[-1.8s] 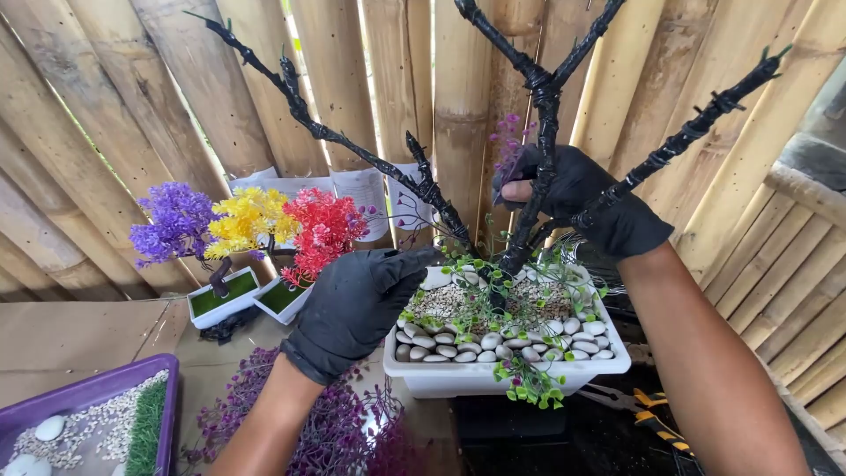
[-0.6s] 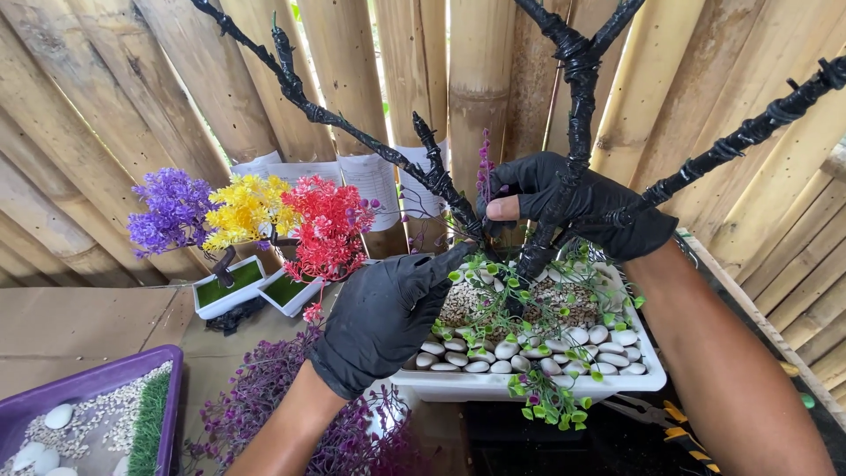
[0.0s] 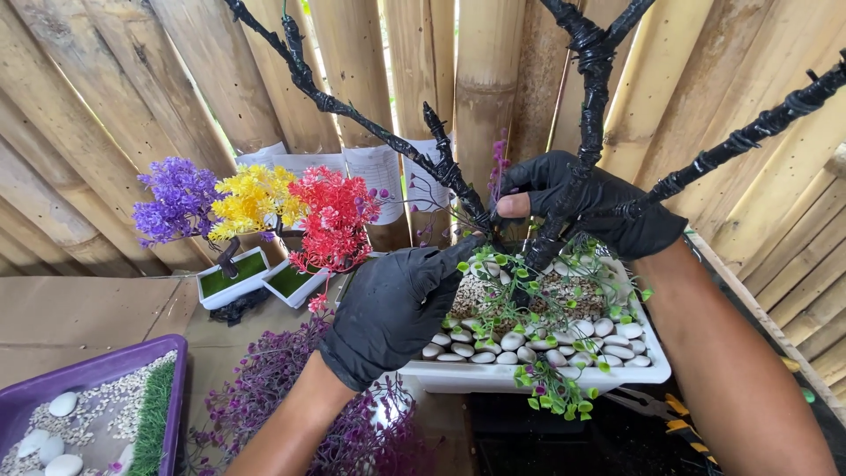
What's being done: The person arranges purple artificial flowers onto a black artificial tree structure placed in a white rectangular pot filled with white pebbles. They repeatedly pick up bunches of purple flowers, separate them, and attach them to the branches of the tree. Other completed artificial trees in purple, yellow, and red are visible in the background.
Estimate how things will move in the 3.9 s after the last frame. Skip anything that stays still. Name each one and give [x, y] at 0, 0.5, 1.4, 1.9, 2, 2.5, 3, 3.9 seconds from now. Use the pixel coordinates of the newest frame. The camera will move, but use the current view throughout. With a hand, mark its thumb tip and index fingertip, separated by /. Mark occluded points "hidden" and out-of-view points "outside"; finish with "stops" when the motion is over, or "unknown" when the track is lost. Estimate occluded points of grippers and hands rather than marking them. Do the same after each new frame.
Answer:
purple flower sprig: [498, 175] [513, 188] [525, 204] [518, 207] [522, 207] [523, 214] [520, 214] [512, 204]
left hand: [454, 279]/[471, 251] [436, 269]/[453, 241] [449, 273]/[461, 245] [443, 270]/[457, 242] [445, 271]/[457, 242] [441, 274]/[453, 248] [442, 278]/[456, 252] [450, 283]/[461, 252]
right hand: [497, 199]/[488, 196] [510, 180]/[525, 151] [495, 195]/[488, 195] [494, 201]/[483, 202] [492, 206]/[480, 202] [496, 210]/[491, 217] [489, 205]/[485, 217] [494, 205]/[486, 208]

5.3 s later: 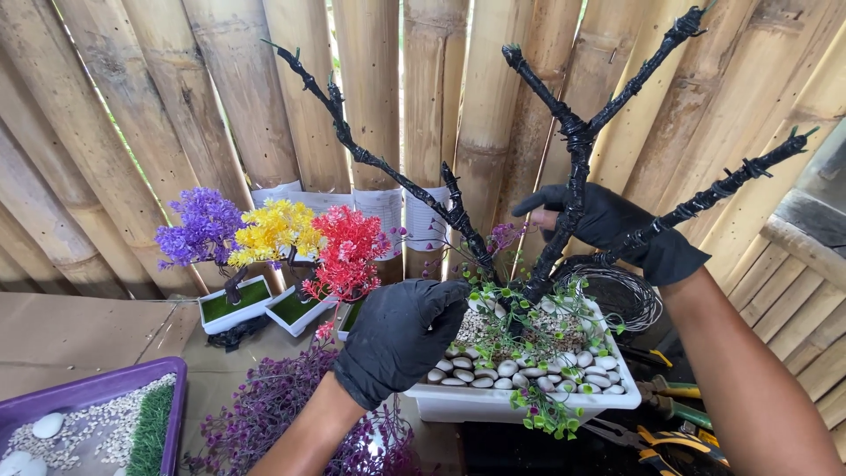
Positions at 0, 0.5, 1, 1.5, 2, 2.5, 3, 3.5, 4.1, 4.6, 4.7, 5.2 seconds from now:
purple flower sprig: [502, 239] [503, 234] [503, 216] [513, 209] [519, 208] [510, 210] [505, 215] [512, 226] [504, 225] [488, 224] stops
left hand: [463, 304]/[467, 299] [461, 304]/[469, 294] [460, 306]/[469, 292] [460, 293]/[435, 319] [461, 290]/[434, 318] [460, 290]/[434, 317] [461, 293]/[439, 319] [462, 295]/[441, 319] [465, 295]/[453, 310] [463, 297]/[438, 323] [461, 291]/[432, 321] [390, 344]/[375, 371]
right hand: [533, 217]/[515, 216] [521, 216]/[498, 217] [533, 213]/[512, 203] [533, 224]/[522, 204] [529, 212]/[519, 167] [522, 238]/[500, 229] [498, 255]/[494, 253] [497, 253]/[503, 253] [494, 248]/[486, 252] [603, 167]/[591, 161] [627, 188]/[600, 190] outside

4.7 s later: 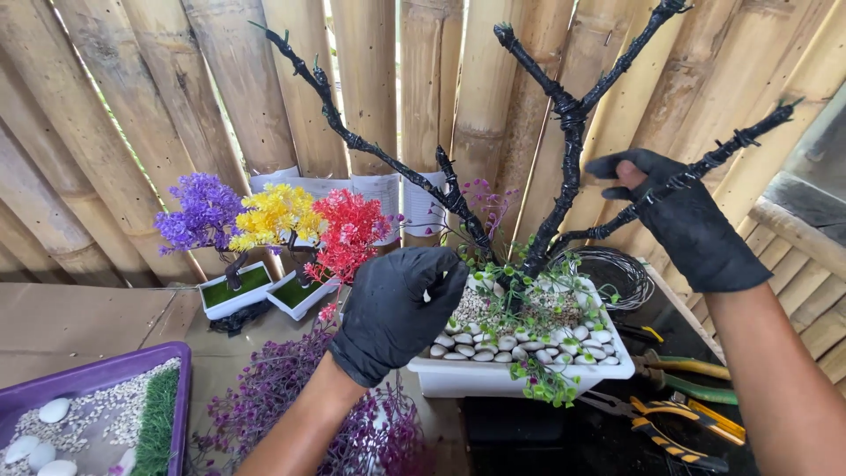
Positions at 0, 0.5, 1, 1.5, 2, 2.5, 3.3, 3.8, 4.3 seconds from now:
purple flower sprig: hidden hidden hidden hidden hidden [360, 420] [404, 371] [416, 360] [460, 338]
left hand: [460, 265]/[432, 294] [395, 312]/[380, 339] [350, 468]/[344, 416] [350, 436]/[340, 389] [332, 413]/[327, 374] [338, 407]/[314, 379] [349, 414]/[333, 384] [343, 416]/[331, 393] [347, 421]/[332, 390]
right hand: [621, 164]/[594, 167] outside outside/[367, 455] outside/[397, 460] [336, 444]/[341, 420] [377, 393]/[373, 384] [449, 365]/[442, 352] [491, 378]/[480, 354] [564, 365]/[540, 339]

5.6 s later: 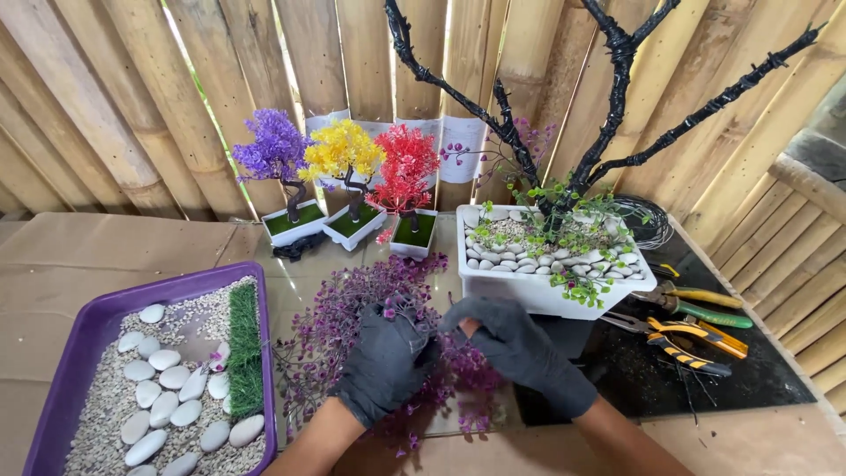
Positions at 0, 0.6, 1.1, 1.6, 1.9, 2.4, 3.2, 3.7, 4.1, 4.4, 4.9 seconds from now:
purple flower sprig: [410, 317] [413, 331] [404, 343] [394, 327] [405, 324] [426, 319] [426, 328] [436, 322] [426, 314] [427, 304] [453, 287]
left hand: [435, 342]/[429, 344] [450, 376]/[445, 322] [423, 334]/[431, 316] [384, 309]/[392, 307] [387, 315]/[391, 299] [396, 315]/[401, 296] [406, 323]/[410, 313] [420, 326]/[425, 317] [397, 305]/[403, 299] [445, 312]/[455, 304] [488, 294]/[487, 292]
right hand: [465, 319]/[447, 325] [470, 354]/[441, 345] [437, 376]/[430, 368] [469, 350]/[445, 344] [479, 339]/[450, 325] [481, 333]/[462, 316] [478, 354]/[458, 338] [467, 344]/[458, 335] [473, 349]/[451, 313] [460, 332]/[479, 341] [488, 310]/[492, 292]

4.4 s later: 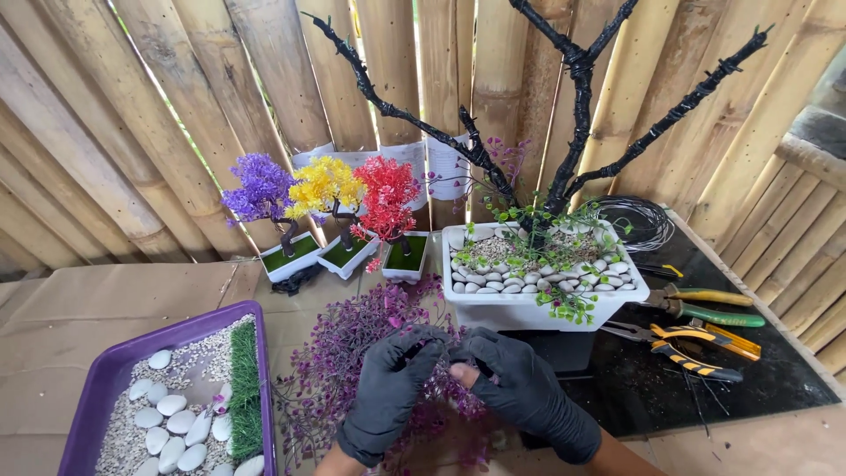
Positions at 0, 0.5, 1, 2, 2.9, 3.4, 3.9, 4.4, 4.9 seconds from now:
purple flower sprig: [420, 337] [445, 318] [431, 188] [496, 162] [500, 167] [511, 178] [537, 187] [568, 166] [502, 164]
left hand: [438, 345]/[448, 335] [477, 325]/[478, 322] [478, 197]/[481, 183] [541, 165]/[520, 116] [521, 167]/[515, 160] [551, 181]/[551, 174] [563, 186]/[563, 151] [543, 179]/[543, 119] [467, 138]/[459, 137]
right hand: [455, 364]/[475, 371] [483, 338]/[486, 320] [489, 341]/[487, 321] [559, 201]/[570, 172] [665, 168]/[675, 160] [562, 193]/[563, 187] [573, 185]/[572, 180] [583, 199]/[588, 179] [571, 214]/[564, 190]

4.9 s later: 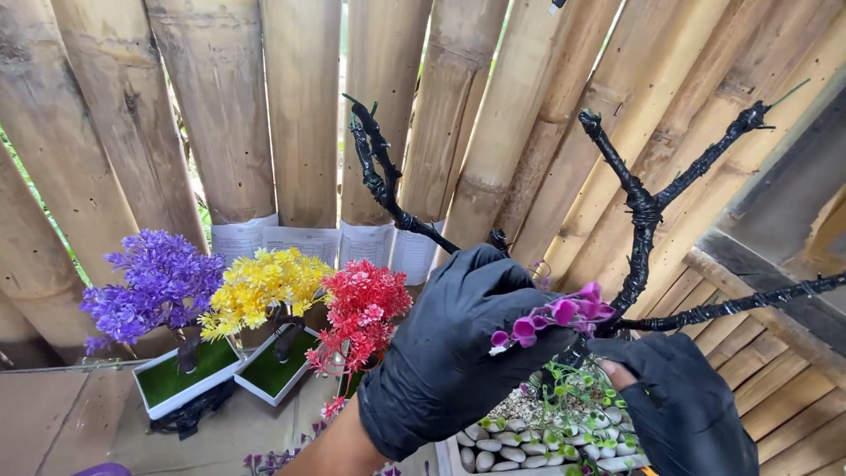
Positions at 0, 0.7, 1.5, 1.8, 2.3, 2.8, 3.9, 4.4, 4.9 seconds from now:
purple flower sprig: [555, 319] [546, 357] [562, 384] [592, 386] [595, 338] [593, 331] [586, 334] [572, 352] [560, 347]
left hand: [572, 325]/[555, 318] [533, 327]/[540, 304] [573, 353]/[588, 335] [553, 360]/[584, 340] [574, 343]/[581, 329] [585, 336]/[585, 324] [579, 335]/[584, 323] [557, 341]/[564, 330] [548, 339]/[548, 330]
right hand: [609, 371]/[598, 338] [584, 388]/[568, 347] [612, 388]/[608, 378] [634, 378]/[616, 333] [637, 380]/[631, 335] [656, 386]/[651, 344] [653, 393]/[641, 349] [645, 358]/[656, 354] [640, 349]/[647, 337]

